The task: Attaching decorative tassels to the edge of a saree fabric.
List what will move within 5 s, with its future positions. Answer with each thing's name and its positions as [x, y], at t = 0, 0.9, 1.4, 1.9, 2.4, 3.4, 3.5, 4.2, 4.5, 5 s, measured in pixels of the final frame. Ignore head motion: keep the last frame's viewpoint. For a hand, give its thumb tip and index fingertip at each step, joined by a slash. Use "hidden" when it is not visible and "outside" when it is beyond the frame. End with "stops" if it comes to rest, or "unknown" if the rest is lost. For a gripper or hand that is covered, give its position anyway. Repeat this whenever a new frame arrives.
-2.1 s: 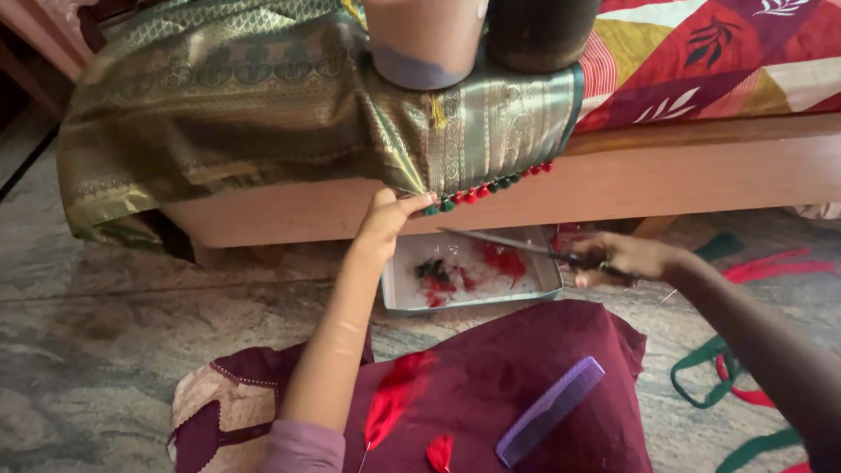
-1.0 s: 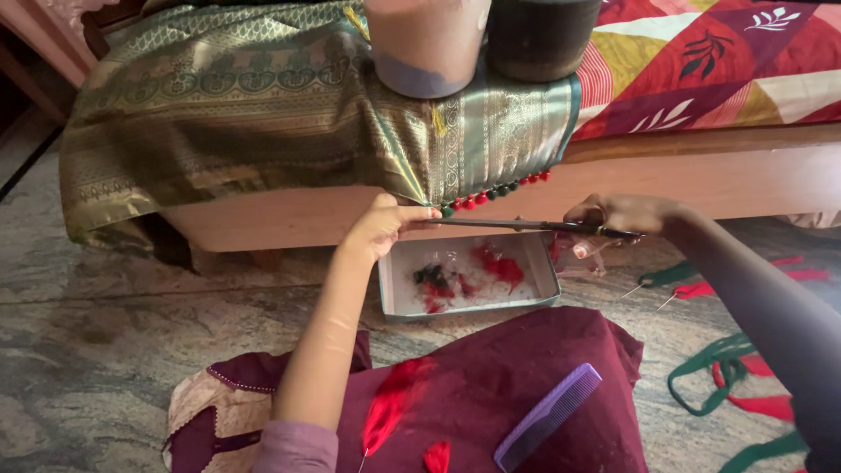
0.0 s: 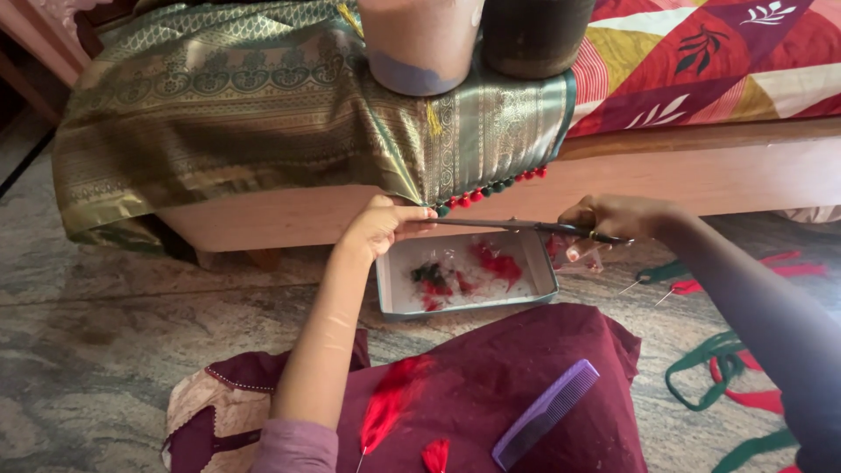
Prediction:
large black-handled scissors: [530, 225] [526, 232] [524, 229] [531, 242] [524, 237] [541, 294] [548, 320] [584, 462] [546, 458] [546, 458]
left hand: [428, 211]/[430, 209] [431, 212]/[433, 211] [427, 210]/[429, 209] [425, 206]/[427, 206] [426, 205]/[429, 206] [423, 179]/[426, 187] [427, 189]/[428, 191] [431, 220]/[442, 225] [431, 222]/[444, 225] [435, 233]/[435, 236]
right hand: [568, 260]/[568, 254] [563, 264]/[568, 258] [557, 264]/[568, 256] [560, 274]/[578, 264] [552, 269]/[568, 262] [561, 322]/[562, 308] [562, 354]/[573, 339] [544, 447]/[544, 440] [454, 254]/[448, 246] [436, 211]/[428, 219]

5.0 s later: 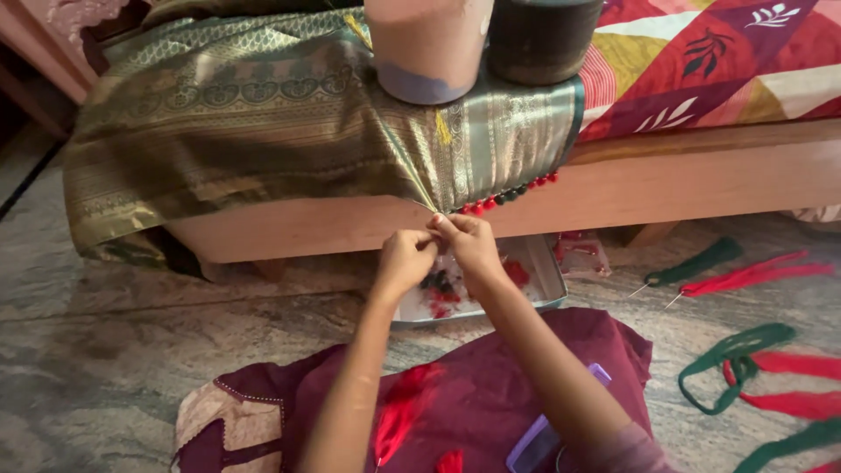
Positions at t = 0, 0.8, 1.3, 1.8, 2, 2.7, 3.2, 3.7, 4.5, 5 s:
large black-handled scissors: [557, 461] [557, 461] [557, 461] [557, 461] [557, 461] outside [559, 463] [524, 251] [491, 237] [492, 235]
green and gold saree with tassels: [323, 121] [319, 128] [308, 131] [302, 128] [306, 130] [308, 120] [309, 121] [307, 120] stops
left hand: [436, 239]/[436, 242] [442, 237]/[436, 224] [426, 234]/[430, 219] [428, 232]/[431, 227] [436, 220]/[436, 222] [441, 171]/[448, 168] [434, 155]/[445, 158] [427, 173]/[440, 169] [420, 170]/[431, 171] [419, 169]/[430, 171]
right hand: [437, 217]/[428, 225] [439, 233]/[433, 234] [434, 226]/[436, 230] [435, 239]/[435, 239] [460, 323]/[463, 321] outside/[553, 470] outside/[570, 469] [529, 329]/[561, 322] [502, 301]/[538, 300] [505, 300]/[538, 300]

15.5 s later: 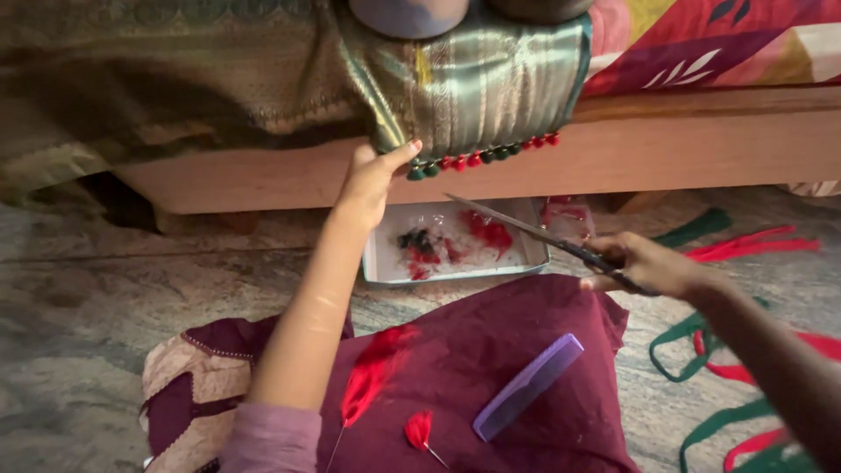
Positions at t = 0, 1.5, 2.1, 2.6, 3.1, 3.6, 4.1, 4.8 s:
large black-handled scissors: [555, 240] [541, 194] [546, 213] [541, 200] [538, 198] [542, 199] [549, 210] [556, 220]
left hand: [416, 146]/[414, 145] [423, 173]/[418, 168] [427, 174]/[427, 172] [427, 172]/[430, 169] [429, 170]/[430, 170] [430, 170]/[432, 169] [431, 157]/[429, 155] [432, 165]/[425, 162]
right hand: [582, 288]/[593, 277] [586, 226]/[583, 207] [586, 250]/[614, 238] [586, 244]/[607, 230] [578, 244]/[603, 228] [587, 246]/[603, 232] [583, 255]/[604, 238] [602, 258]/[620, 248]

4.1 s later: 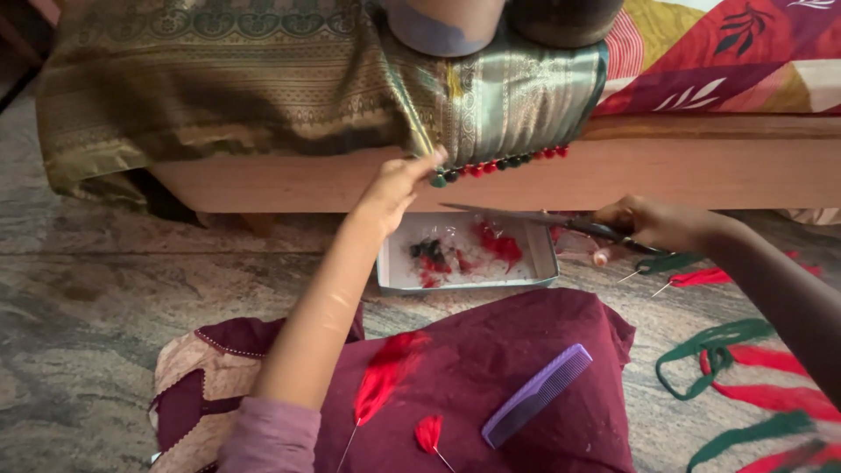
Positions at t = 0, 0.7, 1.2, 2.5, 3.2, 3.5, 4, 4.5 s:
large black-handled scissors: [555, 221] [562, 230] [553, 212] [559, 216] [550, 212] [552, 219] [551, 220] [570, 296]
left hand: [442, 166]/[440, 164] [444, 174]/[436, 171] [443, 181]/[442, 175] [442, 182]/[445, 184] [444, 185]/[448, 184] [441, 185]/[445, 187] [447, 189]/[450, 189] [425, 149]/[443, 154]
right hand: [588, 264]/[608, 248] [606, 267]/[623, 259] [606, 252]/[615, 242] [603, 259]/[615, 249] [589, 257]/[610, 244] [587, 265]/[609, 252] [591, 262]/[598, 248] [591, 331]/[613, 313]

